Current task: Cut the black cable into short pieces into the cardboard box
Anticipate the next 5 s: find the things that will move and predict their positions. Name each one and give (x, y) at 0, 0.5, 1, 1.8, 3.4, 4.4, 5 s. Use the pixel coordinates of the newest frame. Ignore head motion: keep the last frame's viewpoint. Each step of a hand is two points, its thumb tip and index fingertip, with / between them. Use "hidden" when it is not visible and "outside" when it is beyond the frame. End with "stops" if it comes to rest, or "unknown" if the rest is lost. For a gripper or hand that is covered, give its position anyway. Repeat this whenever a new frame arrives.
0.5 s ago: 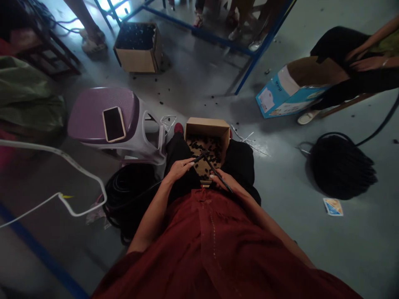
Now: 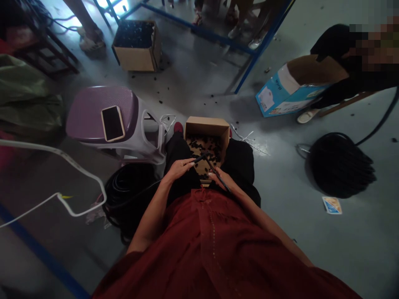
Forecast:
large dark scissors: (214, 170) (214, 172) (214, 172) (214, 171) hidden (244, 144) (222, 163)
black cable: (195, 160) (194, 161) (193, 161) (194, 162) (194, 160) (208, 168) (203, 163)
left hand: (193, 163)/(195, 159) (193, 164)/(194, 160) (194, 164)/(194, 160) (194, 164)/(194, 160) (193, 164)/(194, 159) (202, 176)/(204, 171) (198, 167)/(199, 168)

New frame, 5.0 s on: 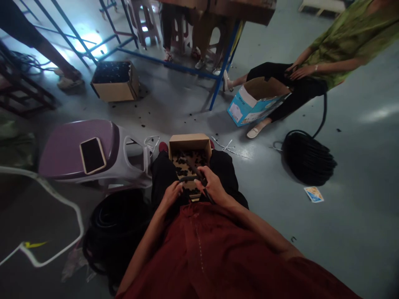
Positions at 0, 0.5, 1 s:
large dark scissors: (200, 176) (213, 159) (238, 146)
black cable: (186, 179) (197, 179) (186, 171)
left hand: (183, 183)/(185, 184) (197, 184)/(200, 179) (189, 174)/(188, 169)
right hand: (196, 181)/(195, 172) (207, 170)/(208, 161) (233, 146)/(230, 149)

